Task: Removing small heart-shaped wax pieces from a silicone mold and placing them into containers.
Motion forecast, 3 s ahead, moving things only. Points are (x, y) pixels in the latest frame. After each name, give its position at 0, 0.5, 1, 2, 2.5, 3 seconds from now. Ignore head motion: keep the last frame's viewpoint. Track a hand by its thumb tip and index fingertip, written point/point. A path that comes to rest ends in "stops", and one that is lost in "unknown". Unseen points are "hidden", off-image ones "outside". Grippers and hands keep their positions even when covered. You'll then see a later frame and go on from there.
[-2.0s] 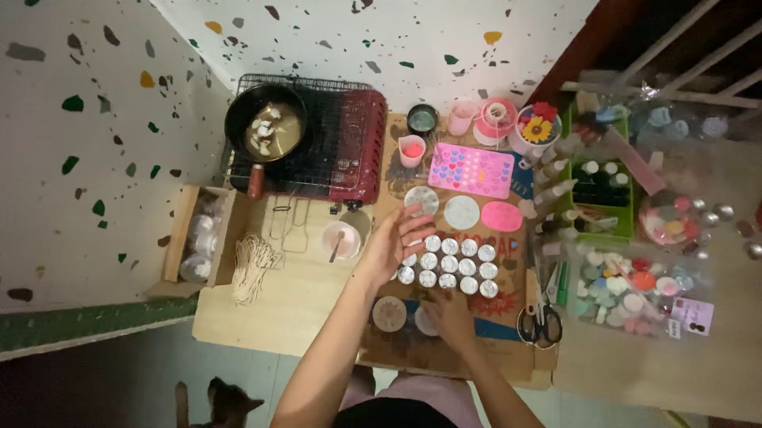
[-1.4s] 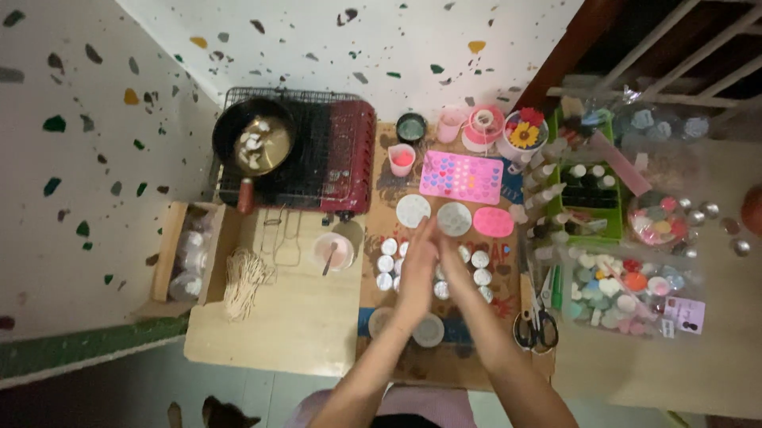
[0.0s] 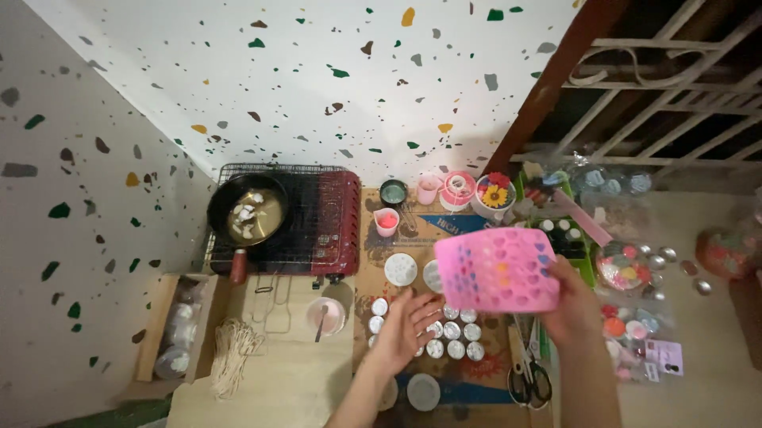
pink silicone heart mold: (497, 271) (504, 365) (541, 425) (498, 379) (464, 398) (456, 412)
left hand: (407, 293)/(436, 295) (453, 337)/(456, 333) (470, 380)/(473, 378) (460, 360)/(469, 351) (456, 358)/(469, 353) (455, 366)/(462, 364)
right hand: (550, 268)/(543, 259) (577, 359)/(570, 347) (647, 403)/(634, 404) (548, 342)/(549, 339) (469, 364)/(475, 344) (461, 379)/(468, 354)

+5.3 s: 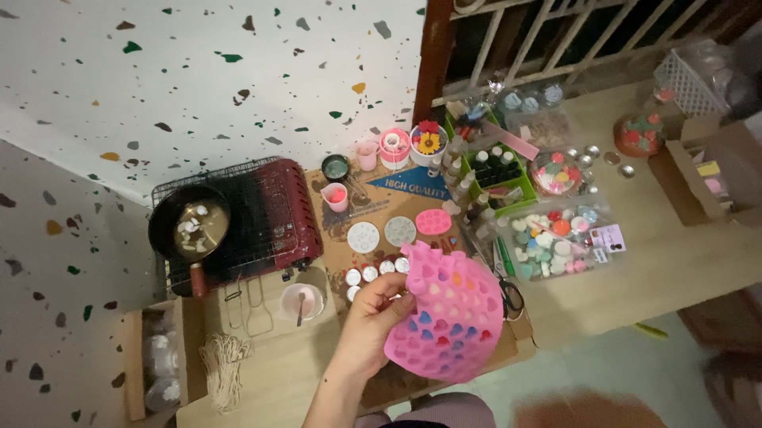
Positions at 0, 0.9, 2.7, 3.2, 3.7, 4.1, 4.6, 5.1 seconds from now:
pink silicone heart mold: (446, 314) (420, 290) (424, 286) (429, 284) (414, 275) (414, 258) (410, 278) (382, 287)
small white wax hearts: hidden (422, 302) hidden hidden (451, 319) (441, 312) (441, 311) (437, 305)
left hand: (413, 302)/(420, 284) (407, 299)/(402, 286) (403, 300)/(387, 264) (406, 294)/(391, 260) (407, 295)/(386, 270) (407, 294)/(393, 269) (401, 292)/(389, 261) (366, 279)/(357, 262)
right hand: outside (412, 322)/(433, 312) (509, 149)/(484, 184) unknown

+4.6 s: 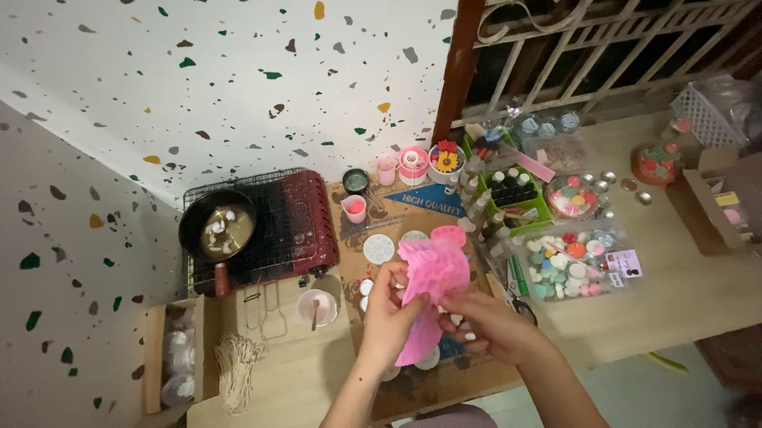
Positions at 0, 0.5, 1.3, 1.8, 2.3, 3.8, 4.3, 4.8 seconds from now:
pink silicone heart mold: (431, 289) (402, 297) (421, 302) (427, 316) (446, 305) (436, 298) (442, 301) (445, 296)
small white wax hearts: (461, 325) (457, 317) hidden hidden hidden (463, 332) (472, 341) (468, 337)
left hand: (422, 302)/(412, 271) (387, 288)/(378, 271) (414, 310)/(409, 287) (414, 309)/(408, 290) (417, 312)/(422, 288) (431, 300)/(434, 296) (431, 312)/(429, 281) (433, 315)/(433, 286)
right hand: (447, 302)/(444, 315) (472, 286)/(431, 291) (446, 315)/(444, 329) (469, 307)/(471, 308) (488, 290)/(482, 296) (448, 301)/(449, 326) (459, 310)/(460, 331) (451, 302)/(449, 328)

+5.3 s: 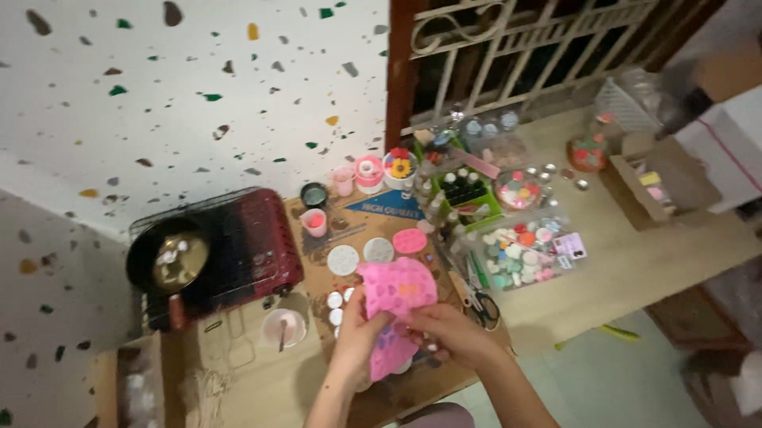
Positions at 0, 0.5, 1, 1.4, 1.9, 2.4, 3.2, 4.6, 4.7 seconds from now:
pink silicone heart mold: (396, 311) (399, 315) (406, 303) (409, 302) (390, 309) (361, 300) (348, 329) (353, 323) (354, 324)
small white wax hearts: (430, 342) (447, 330) (447, 329) (443, 334) (438, 325) (466, 299) (453, 317) (443, 313) (443, 313)
left hand: (386, 320)/(382, 285) (394, 314)/(393, 297) (405, 324)/(401, 292) (407, 328)/(410, 295) (379, 317)/(383, 292) (349, 305)/(343, 287) (332, 335)/(333, 314) stops
right hand: (411, 318)/(407, 330) (437, 307)/(428, 313) (435, 297)/(428, 328) (428, 306)/(431, 327) (441, 307)/(423, 312) (469, 288)/(459, 286) (444, 323)/(447, 313) (453, 349)/(455, 325) (453, 345)/(455, 317)

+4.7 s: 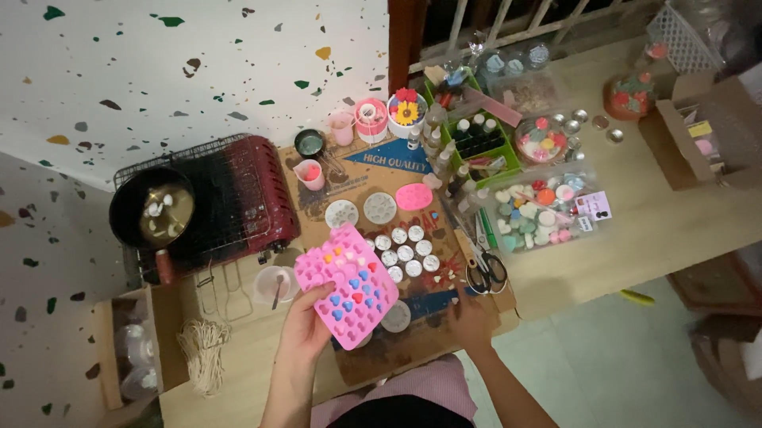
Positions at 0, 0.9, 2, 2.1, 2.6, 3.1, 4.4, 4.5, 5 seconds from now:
right hand: (452, 306)/(457, 278) (446, 285)/(455, 288) (448, 270)/(457, 256) (446, 272)/(451, 264) (452, 281)/(453, 273) (448, 274)/(455, 271) (451, 280)/(454, 264) (444, 282)/(447, 271) (456, 300)/(460, 291)

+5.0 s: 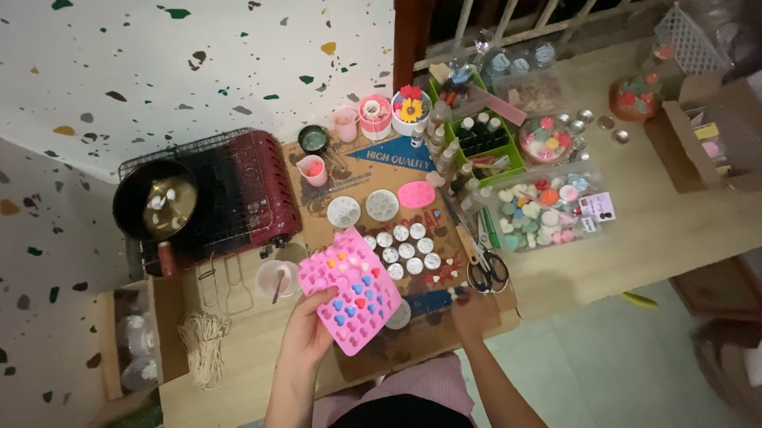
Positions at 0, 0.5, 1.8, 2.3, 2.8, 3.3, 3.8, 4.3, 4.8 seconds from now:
pink silicone heart mold: (350, 290) (351, 291) (351, 286) (339, 288) (347, 282) (347, 282) (356, 283) (376, 282) (376, 284)
left hand: (330, 297)/(331, 282) (331, 297)/(333, 284) (330, 294)/(331, 280) (321, 295)/(322, 276) (326, 287)/(329, 273) (326, 287)/(328, 274) (339, 291)/(341, 268) (368, 296)/(364, 262) (367, 293)/(363, 259)
right hand: (459, 300)/(462, 291) (456, 293)/(460, 280) (461, 260)/(468, 255) (469, 261)/(488, 263) (466, 305)/(462, 284) (460, 299)/(459, 283) (439, 286)/(454, 281) (405, 284)/(404, 254) (398, 285)/(409, 244)

